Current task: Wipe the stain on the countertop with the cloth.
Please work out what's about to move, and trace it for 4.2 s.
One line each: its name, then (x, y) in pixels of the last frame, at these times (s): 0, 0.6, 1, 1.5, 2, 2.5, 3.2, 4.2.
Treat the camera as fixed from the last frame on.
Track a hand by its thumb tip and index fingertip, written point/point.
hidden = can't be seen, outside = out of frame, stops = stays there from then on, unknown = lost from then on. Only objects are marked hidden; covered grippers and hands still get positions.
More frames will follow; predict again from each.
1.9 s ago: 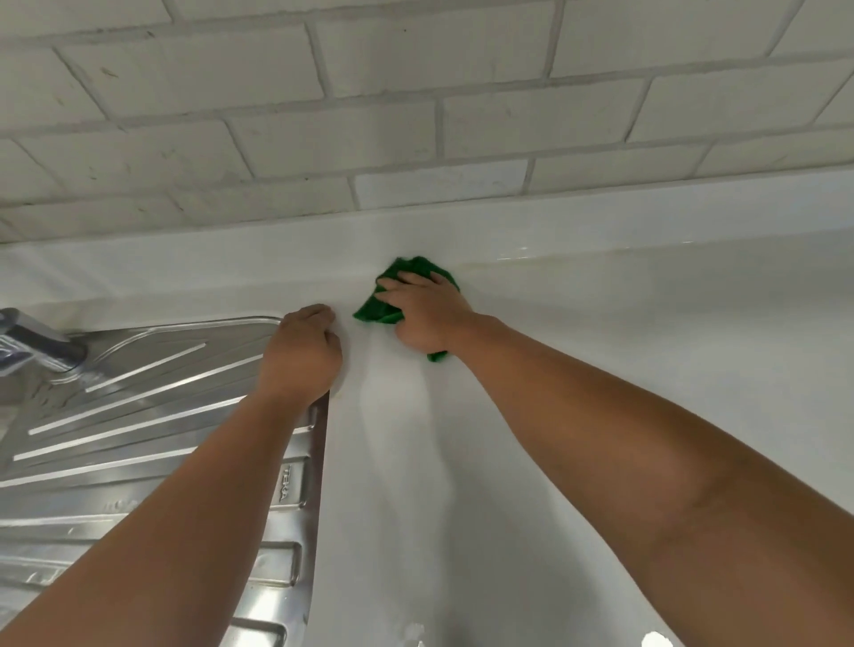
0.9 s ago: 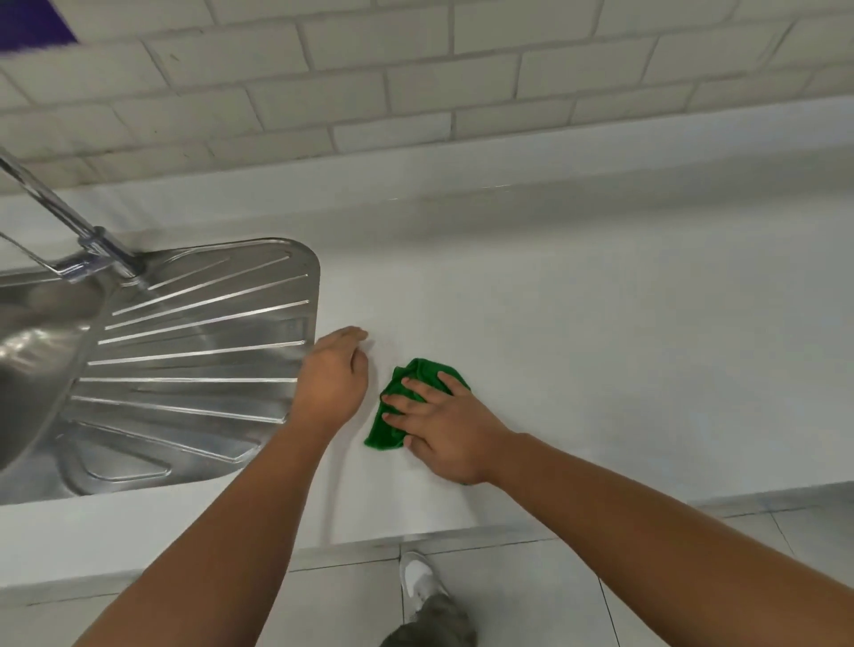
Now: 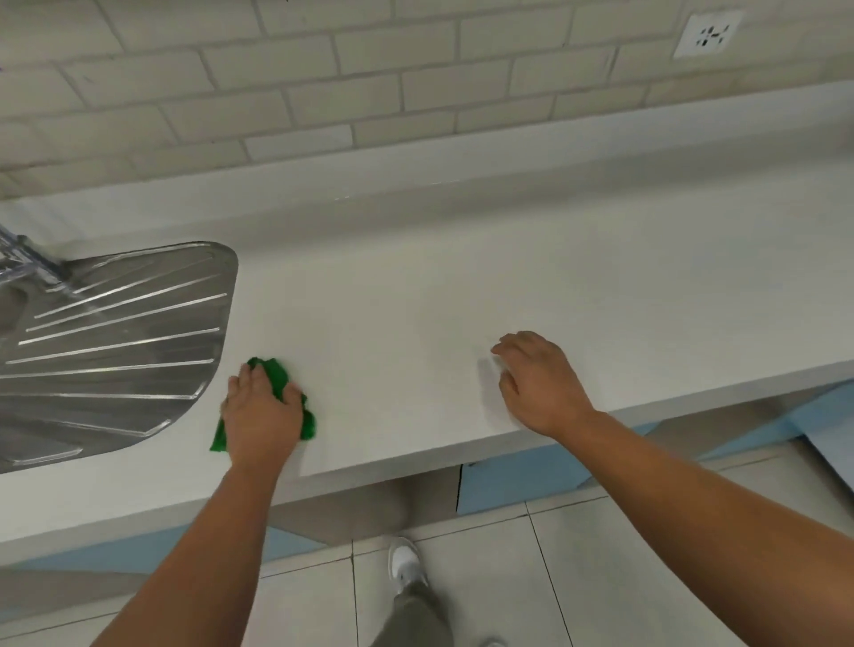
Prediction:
green cloth: (264, 404) (375, 309) (302, 231) (438, 204) (473, 202) (381, 227) (424, 217) (489, 205)
left hand: (284, 385)/(256, 371) (401, 302)/(387, 284) (321, 218)/(300, 219) (465, 192)/(444, 179) (469, 194)/(483, 180) (392, 226)/(370, 219) (424, 223)/(418, 211) (491, 212)/(485, 203)
right hand: (511, 374)/(499, 358) (534, 268)/(533, 263) (528, 199)/(529, 193) (525, 184)/(521, 184) (549, 187)/(539, 184) (515, 198)/(504, 194) (503, 195)/(497, 185) (574, 191)/(562, 188)

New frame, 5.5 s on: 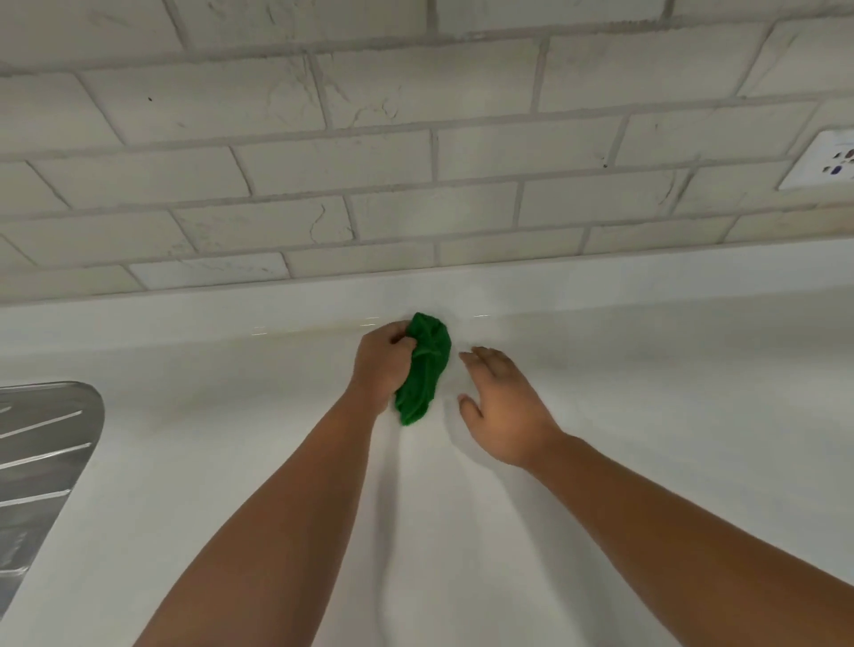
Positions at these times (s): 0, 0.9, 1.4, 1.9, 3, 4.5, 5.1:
green cloth: (422, 365) (357, 336) (314, 346) (224, 354) (124, 446) (195, 372) (112, 517)
left hand: (406, 344)/(422, 329) (201, 366)/(217, 356) (175, 370)/(189, 360) (128, 385)/(141, 374) (136, 436)/(110, 430) (231, 359)/(209, 340) (157, 500)/(155, 458)
right hand: (463, 394)/(466, 353) (321, 355)/(346, 327) (294, 373)/(299, 350) (213, 380)/(212, 346) (324, 442)/(313, 406) (337, 415)/(344, 376) (359, 533)/(363, 479)

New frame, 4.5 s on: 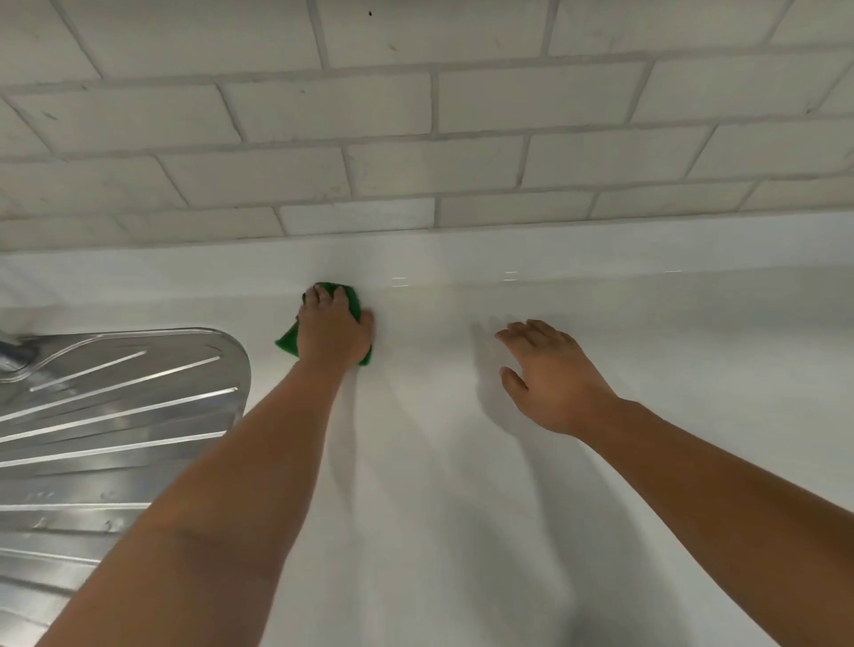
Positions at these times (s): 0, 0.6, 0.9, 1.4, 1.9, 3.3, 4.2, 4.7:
green cloth: (327, 323) (289, 456) (496, 581) (374, 639) outside (413, 638) outside outside
left hand: (365, 310)/(336, 292) (335, 441)/(315, 402) (561, 609)/(536, 529) (441, 615)/(407, 549) outside outside/(477, 598) outside outside
right hand: (504, 366)/(500, 328) (561, 477)/(547, 427) (652, 611)/(618, 532) outside/(699, 628) outside (597, 633)/(592, 539) outside/(725, 610) outside

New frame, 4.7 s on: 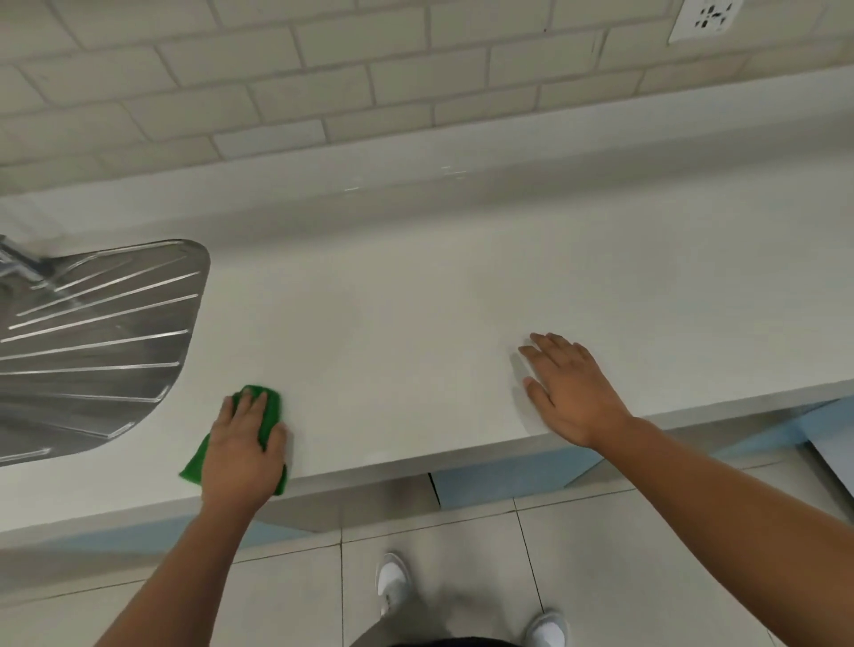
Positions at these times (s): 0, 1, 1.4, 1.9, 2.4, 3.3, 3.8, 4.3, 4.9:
green cloth: (240, 442) (433, 372) (549, 345) (605, 280) (510, 251) (665, 257) (470, 246) (339, 213) (476, 182)
left hand: (279, 423)/(262, 396) (465, 352)/(440, 330) (579, 351)/(574, 320) (641, 284)/(631, 255) (538, 240)/(516, 221) (710, 266)/(676, 231) (500, 252)/(464, 235) (360, 202)/(336, 201) (502, 182)/(486, 166)
right hand: (531, 377)/(524, 348) (672, 356)/(649, 326) (700, 310)/(673, 293) (685, 245)/(664, 233) (703, 231)/(676, 221) (672, 250)/(666, 252) (532, 235)/(521, 230) (479, 195)/(477, 178) (524, 186)/(518, 176)

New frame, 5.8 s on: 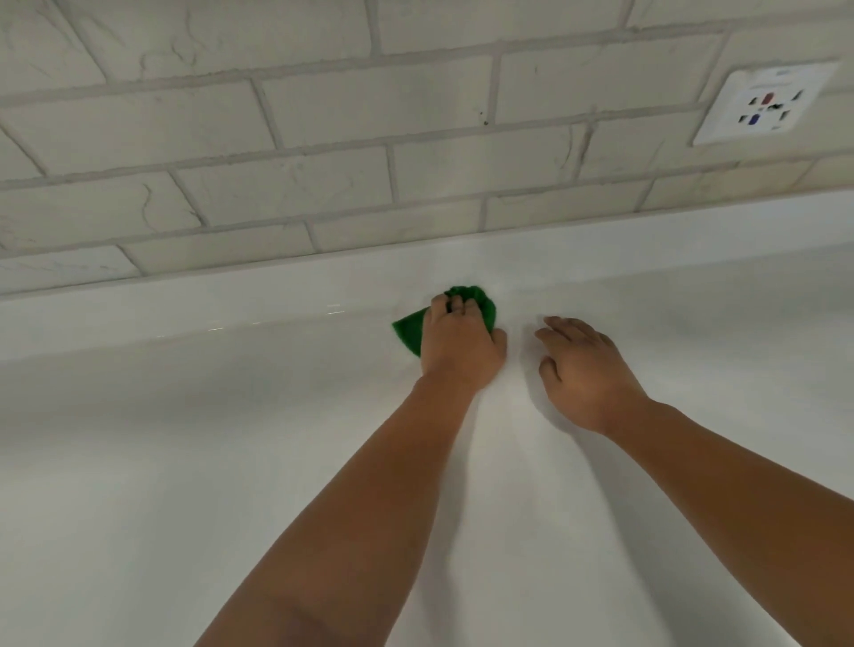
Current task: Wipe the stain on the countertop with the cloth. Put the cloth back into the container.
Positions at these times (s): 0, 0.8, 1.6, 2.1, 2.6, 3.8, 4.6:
green cloth: (448, 321) (164, 385) (323, 339) (626, 391) outside outside outside
left hand: (497, 326)/(467, 314) (185, 395)/(172, 388) (365, 337)/(344, 342) (666, 393)/(650, 361) outside outside outside
right hand: (547, 357)/(539, 333) (420, 357)/(420, 332) (502, 373)/(493, 347) (777, 435)/(750, 397) outside outside outside

